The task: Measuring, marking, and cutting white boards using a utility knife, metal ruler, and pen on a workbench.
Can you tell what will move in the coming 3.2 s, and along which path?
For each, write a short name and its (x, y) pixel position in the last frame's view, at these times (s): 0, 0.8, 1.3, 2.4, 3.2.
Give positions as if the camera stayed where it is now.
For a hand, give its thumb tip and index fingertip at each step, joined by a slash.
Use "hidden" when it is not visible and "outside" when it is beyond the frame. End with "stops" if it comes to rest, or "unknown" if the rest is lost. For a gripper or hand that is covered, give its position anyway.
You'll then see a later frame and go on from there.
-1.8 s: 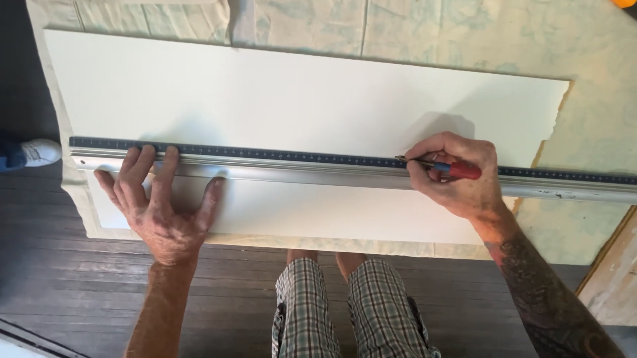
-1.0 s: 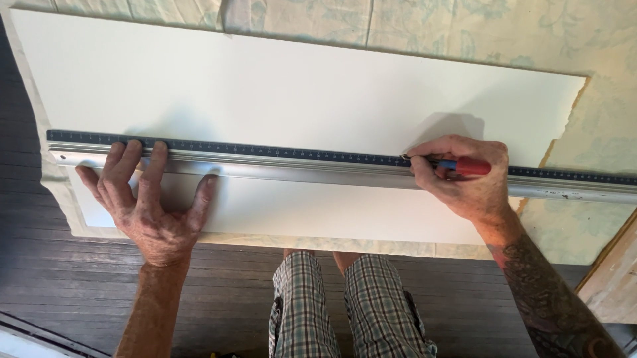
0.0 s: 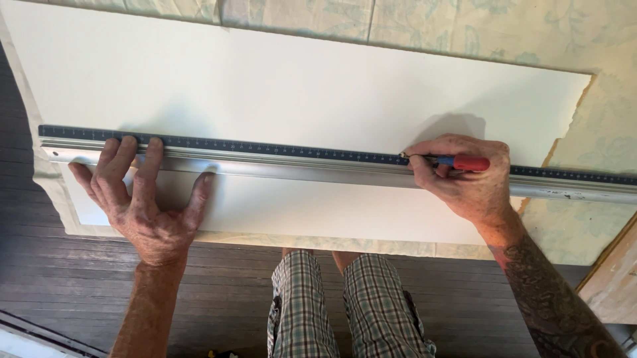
white rectangular board: (304, 129) (304, 129) (304, 129) (322, 141) (320, 117)
long metal ruler: (363, 167) (363, 167) (379, 180) (385, 176) (391, 151)
red and blue pen: (449, 161) (492, 149) (533, 211) (546, 242) (591, 190)
left hand: (207, 173)/(159, 144) (205, 175)/(157, 147) (132, 185)/(106, 148) (106, 172)/(35, 159) (208, 164)/(184, 118)
right hand: (415, 155)/(410, 155) (457, 141)/(441, 125) (496, 218)/(504, 190) (528, 218)/(539, 217) (543, 188)/(564, 183)

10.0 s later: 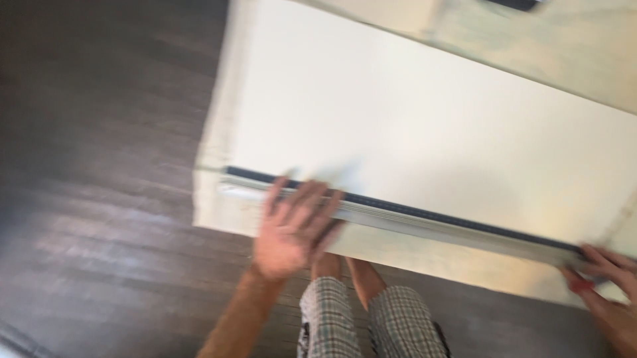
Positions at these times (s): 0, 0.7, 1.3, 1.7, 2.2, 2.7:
long metal ruler: (453, 229) (471, 234) stops
red and blue pen: (585, 284) (565, 257) (548, 246) (551, 241) stops
right hand: (564, 276)/(578, 265) (524, 243)/(526, 240) (515, 235)/(520, 232) (520, 229)/(517, 228) stops

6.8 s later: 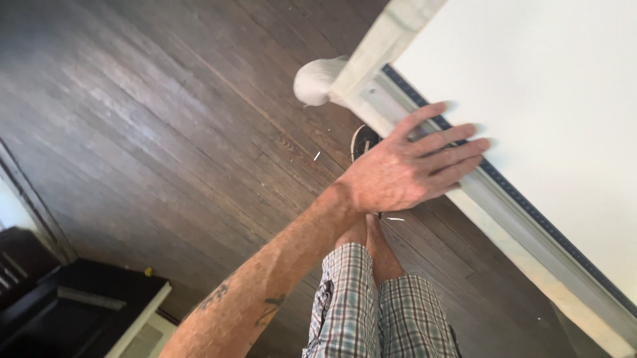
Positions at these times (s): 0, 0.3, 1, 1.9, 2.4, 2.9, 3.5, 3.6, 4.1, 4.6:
long metal ruler: (547, 244) (529, 250) (531, 258) (534, 257) (534, 257) (534, 257) (534, 257) (534, 257) (534, 257) (532, 289)
red and blue pen: hidden outside outside (623, 306) (624, 305) (626, 306) (626, 307) (626, 308) outside outside
left hand: (458, 183)/(485, 159) (448, 180)/(472, 163) (429, 187)/(446, 169) (434, 188)/(444, 169) (434, 187)/(443, 169) (434, 188)/(443, 169) (435, 188)/(443, 169) (437, 189)/(443, 168) (434, 190)/(452, 172) (403, 200)/(446, 188)

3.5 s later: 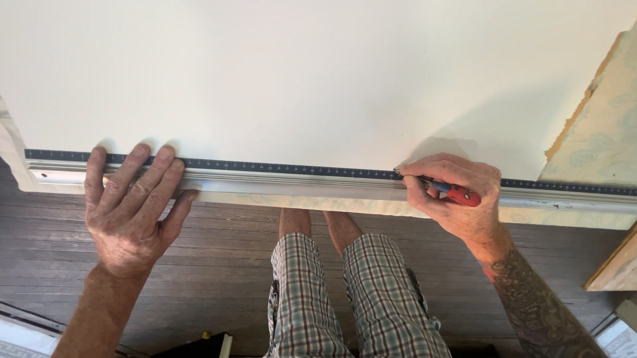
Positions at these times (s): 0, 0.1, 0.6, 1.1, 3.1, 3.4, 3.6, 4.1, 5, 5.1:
white rectangular board: (297, 65) (297, 65) (297, 65) (297, 65) hidden (503, 149) (573, 162) (626, 152) outside outside
long metal ruler: (355, 183) (355, 183) (355, 183) (391, 207) outside outside outside outside outside outside
red and blue pen: (443, 187) (443, 188) (505, 199) (562, 239) hidden outside outside outside outside outside
left hand: (194, 186)/(183, 166) (196, 186)/(183, 166) (189, 189)/(176, 169) (201, 205)/(198, 182) unknown
right hand: (414, 171)/(407, 174) (412, 170)/(405, 177) (481, 189)/(460, 176) (531, 242)/(542, 245) (572, 223)/(618, 201) outside outside outside outside outside

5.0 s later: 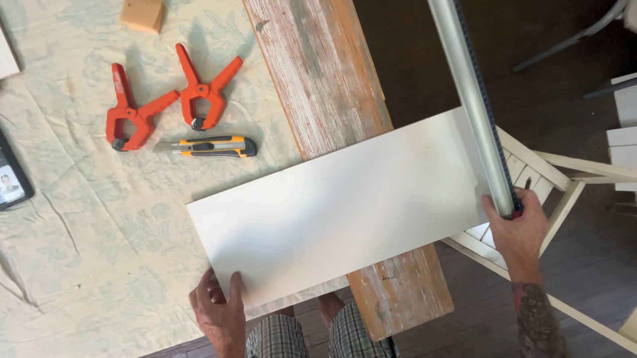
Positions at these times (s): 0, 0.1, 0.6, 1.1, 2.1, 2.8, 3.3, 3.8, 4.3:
long metal ruler: (478, 114) (474, 114) (419, 163) (383, 150) (367, 129) (364, 132) (364, 132) (364, 132) (365, 155)
red and blue pen: (524, 196) (522, 197) (585, 190) outside (438, 306) (110, 234) (102, 231) (102, 231) hidden
orange spring clamp: (203, 91) (203, 91) (203, 91) (203, 91) (203, 91) (200, 87) (240, 252) outside outside
left hand: (236, 274)/(212, 269) (235, 274)/(214, 268) (320, 249)/(286, 201) (372, 243)/(354, 242) (331, 260)/(317, 238) (121, 246)/(95, 229) (250, 288)/(220, 237) outside/(399, 322) (432, 333)/(408, 267)
right hand: (484, 197)/(507, 195) (484, 200)/(507, 196) (534, 207)/(558, 193) (546, 219)/(578, 206) (402, 294)/(419, 304) (248, 88)/(216, 80) (268, 273)/(265, 259) (405, 342)/(393, 335) outside/(463, 344)

